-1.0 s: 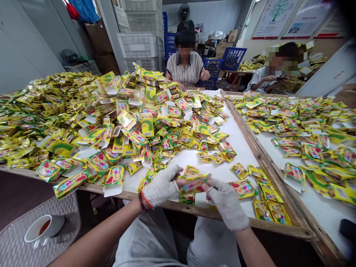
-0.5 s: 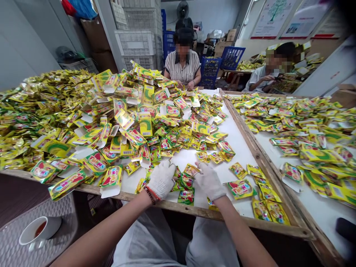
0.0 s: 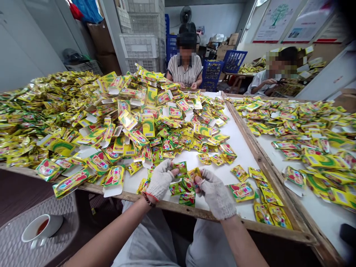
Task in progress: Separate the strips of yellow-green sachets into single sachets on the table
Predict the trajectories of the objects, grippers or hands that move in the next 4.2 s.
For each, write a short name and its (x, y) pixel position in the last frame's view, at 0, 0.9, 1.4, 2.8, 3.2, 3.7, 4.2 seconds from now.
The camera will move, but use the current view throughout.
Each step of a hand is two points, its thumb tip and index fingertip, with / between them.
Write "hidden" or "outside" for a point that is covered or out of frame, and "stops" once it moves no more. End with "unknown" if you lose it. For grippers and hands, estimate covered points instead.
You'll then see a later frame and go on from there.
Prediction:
yellow-green carton: (147, 156) (143, 155) (173, 180) (183, 184) (186, 186) (195, 185) hidden
bunch of yellow-green sachets: (192, 176) (192, 179) (197, 183) (195, 182) hidden hidden hidden
left hand: (181, 171)/(176, 169) (141, 164)/(149, 157) (167, 186)/(170, 167) (178, 191)/(181, 175) (183, 192)/(185, 178) (194, 182)/(190, 181) (202, 151)/(208, 146)
right hand: (194, 175)/(194, 175) (193, 179)/(191, 174) (196, 181)/(196, 185) (197, 183)/(194, 179) (192, 190)/(186, 190) (204, 186)/(208, 194) (213, 157)/(209, 157)

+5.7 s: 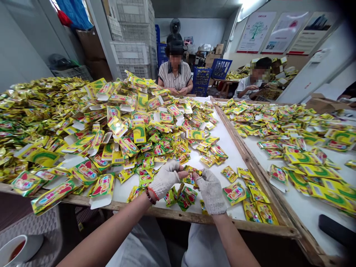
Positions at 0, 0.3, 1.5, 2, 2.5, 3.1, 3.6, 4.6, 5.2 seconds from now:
yellow-green carton: (117, 127) (117, 127) (117, 127) (115, 138) (167, 181) (174, 190) (178, 193) (177, 186) (239, 160)
bunch of yellow-green sachets: (190, 174) (186, 177) (184, 176) (189, 179) (192, 182) (190, 190) (188, 185) hidden hidden
left hand: (187, 173)/(183, 172) (183, 171)/(178, 175) (179, 175)/(176, 176) (126, 151)/(133, 148) (153, 187)/(166, 171) (164, 196)/(175, 177) (167, 195)/(179, 178) (179, 183)/(175, 180) (182, 161)/(186, 154)
right hand: (194, 172)/(195, 176) (192, 175)/(193, 180) (184, 177)/(187, 171) (186, 177)/(187, 173) (189, 178)/(186, 175) (187, 189)/(185, 187) (187, 188)/(182, 187) (186, 185)/(189, 197) (198, 182)/(198, 177)

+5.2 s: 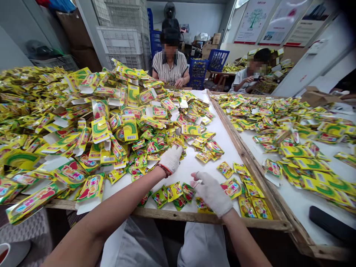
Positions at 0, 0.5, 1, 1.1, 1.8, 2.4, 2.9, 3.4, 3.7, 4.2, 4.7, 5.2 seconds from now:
yellow-green carton: (240, 157) (298, 132) stops
yellow-green carton: (117, 149) (117, 149) (117, 149) (117, 149) (113, 156) (151, 205) (165, 195) (168, 198) (171, 199) (170, 195) (175, 198) hidden
bunch of yellow-green sachets: hidden (193, 181) (178, 186) (176, 187) (181, 184) (184, 186) (185, 192) (179, 195) hidden hidden hidden hidden
left hand: (178, 158)/(182, 151) (174, 169)/(170, 165) (175, 189)/(173, 186) (170, 182)/(170, 181) (122, 165)/(125, 161) (160, 201)/(163, 206) (158, 206)/(164, 183) (162, 207)/(167, 186) (161, 209)/(169, 186) (161, 206)/(170, 183) (178, 193)/(170, 195) (188, 162)/(187, 153)
right hand: (194, 180)/(194, 175) (192, 181)/(191, 182) (178, 185)/(179, 175) (177, 186)/(174, 180) (181, 182)/(179, 178) (184, 184)/(182, 180) (187, 186)/(186, 185) (180, 190)/(175, 191) (183, 189)/(180, 187) (180, 196)/(183, 193) (187, 193)/(190, 187) (244, 165)/(242, 162)

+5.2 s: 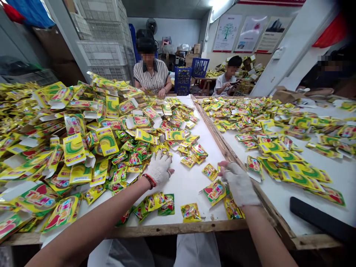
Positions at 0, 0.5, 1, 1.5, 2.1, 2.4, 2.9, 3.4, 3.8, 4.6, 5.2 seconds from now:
yellow-green carton: (62, 214) (62, 214) (62, 214) (62, 214) (62, 214) (62, 214) (62, 214) (61, 219) (84, 236) (106, 230) (138, 217)
bunch of yellow-green sachets: (210, 172) (200, 179) (186, 187) (184, 187) (182, 184) (171, 186) (158, 202) (150, 205) (154, 209) (129, 219) (149, 211)
left hand: (172, 169)/(172, 160) (154, 173)/(159, 167) (172, 171)/(171, 164) (166, 173)/(168, 170) (166, 164)/(168, 163) (167, 185)/(166, 180) (155, 205)/(156, 197) (54, 223)/(74, 211) (72, 247)/(95, 219) (108, 248)/(102, 220) (133, 232)/(137, 205)
right hand: (223, 166)/(223, 162) (204, 173)/(203, 173) (191, 182)/(188, 179) (190, 182)/(187, 181) (188, 179)/(188, 181) (178, 181)/(180, 185) (157, 205)/(161, 196) (149, 203)/(156, 195) (153, 208)/(160, 196) (128, 215)/(136, 206) (152, 208)/(151, 208)

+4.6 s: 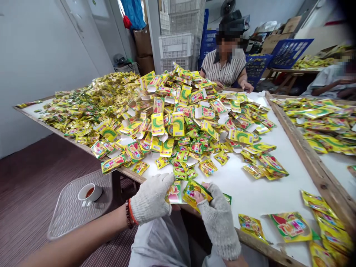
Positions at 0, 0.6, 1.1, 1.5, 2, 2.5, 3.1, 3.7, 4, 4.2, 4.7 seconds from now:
yellow-green carton: (174, 192) (200, 197) (208, 198) hidden hidden hidden hidden hidden hidden hidden hidden
yellow-green carton: (178, 125) (178, 125) (178, 125) (178, 125) (178, 125) (178, 125) (178, 125) (187, 125) (201, 181) (201, 183) (209, 198)
bunch of yellow-green sachets: (196, 194) (214, 198) hidden hidden hidden hidden hidden hidden hidden hidden hidden
bunch of yellow-green sachets: hidden hidden hidden hidden (220, 194) (240, 201) (224, 200) (225, 201) (228, 200) (230, 200) (226, 203)
left hand: (175, 206)/(172, 184) (192, 206)/(198, 187) (196, 203)/(204, 187) (196, 186)/(197, 163) (212, 186)/(211, 180) (216, 185)/(217, 177) (222, 191)/(216, 187) (189, 137)/(183, 122) (191, 181)/(198, 173) (193, 190)/(201, 175) (202, 205)/(207, 185)
right hand: (198, 191)/(200, 187) (218, 198)/(213, 197) (209, 209)/(207, 192) unknown

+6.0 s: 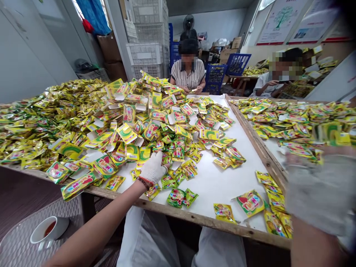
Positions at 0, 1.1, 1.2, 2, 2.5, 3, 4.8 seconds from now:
yellow-green carton: (144, 155) (144, 155) (144, 155) (168, 163) (174, 203) (176, 191) hidden
bunch of yellow-green sachets: hidden (188, 197) (189, 197) (182, 186) (189, 206) (195, 194) hidden
left hand: (168, 163)/(163, 156) (189, 187)/(188, 190) (193, 194)/(191, 193) (155, 171)/(154, 174) (165, 211)/(185, 185) (171, 201)/(174, 178) (157, 187)/(156, 183)
right hand: (271, 155)/(288, 146) (193, 198)/(191, 181) (192, 195)/(191, 182) (184, 184)/(180, 179) (189, 204)/(183, 200) (195, 190)/(195, 189) unknown

